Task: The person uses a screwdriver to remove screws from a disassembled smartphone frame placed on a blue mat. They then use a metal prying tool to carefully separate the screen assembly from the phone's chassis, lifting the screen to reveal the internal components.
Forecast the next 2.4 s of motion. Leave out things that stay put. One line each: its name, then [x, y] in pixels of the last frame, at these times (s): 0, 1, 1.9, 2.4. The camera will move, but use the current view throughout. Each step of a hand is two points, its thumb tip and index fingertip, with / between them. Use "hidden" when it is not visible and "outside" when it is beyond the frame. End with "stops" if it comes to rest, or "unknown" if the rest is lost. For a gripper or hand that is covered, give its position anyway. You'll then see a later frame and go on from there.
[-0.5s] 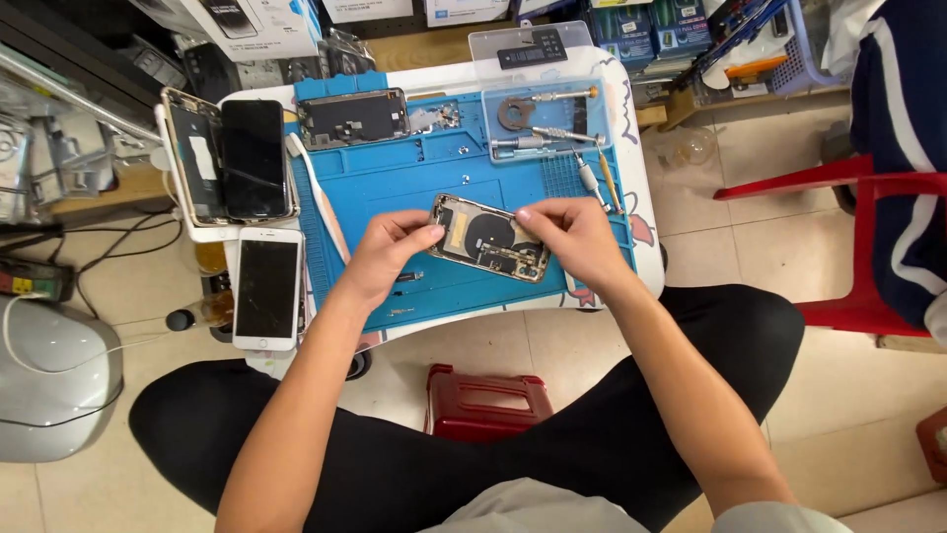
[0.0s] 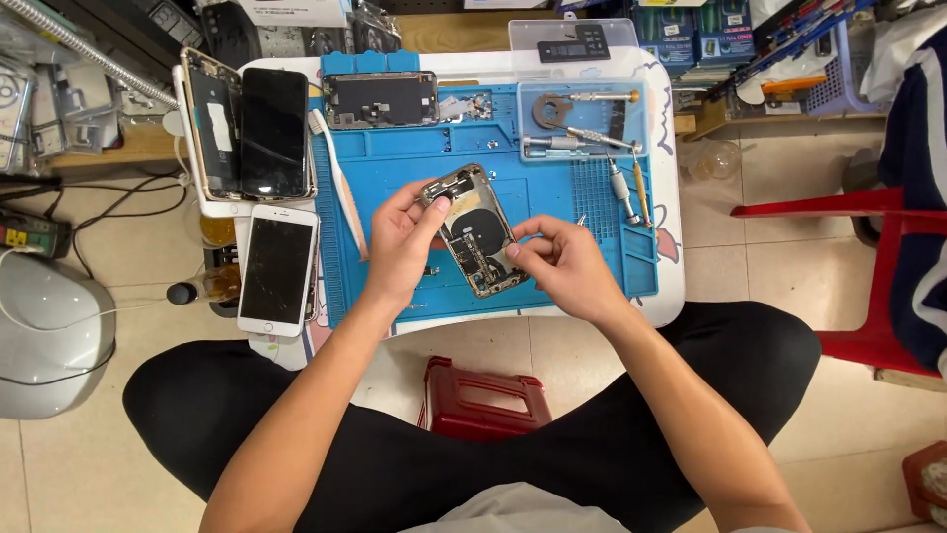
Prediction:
open smartphone chassis: [475, 231] [481, 289] [477, 284] [485, 286]
left hand: [451, 200]/[450, 180] [481, 240]/[486, 233] [478, 235]/[483, 231] [459, 234]/[479, 214]
right hand: [514, 254]/[509, 241] [496, 236]/[489, 232] [496, 233]/[494, 218] [501, 232]/[500, 223]

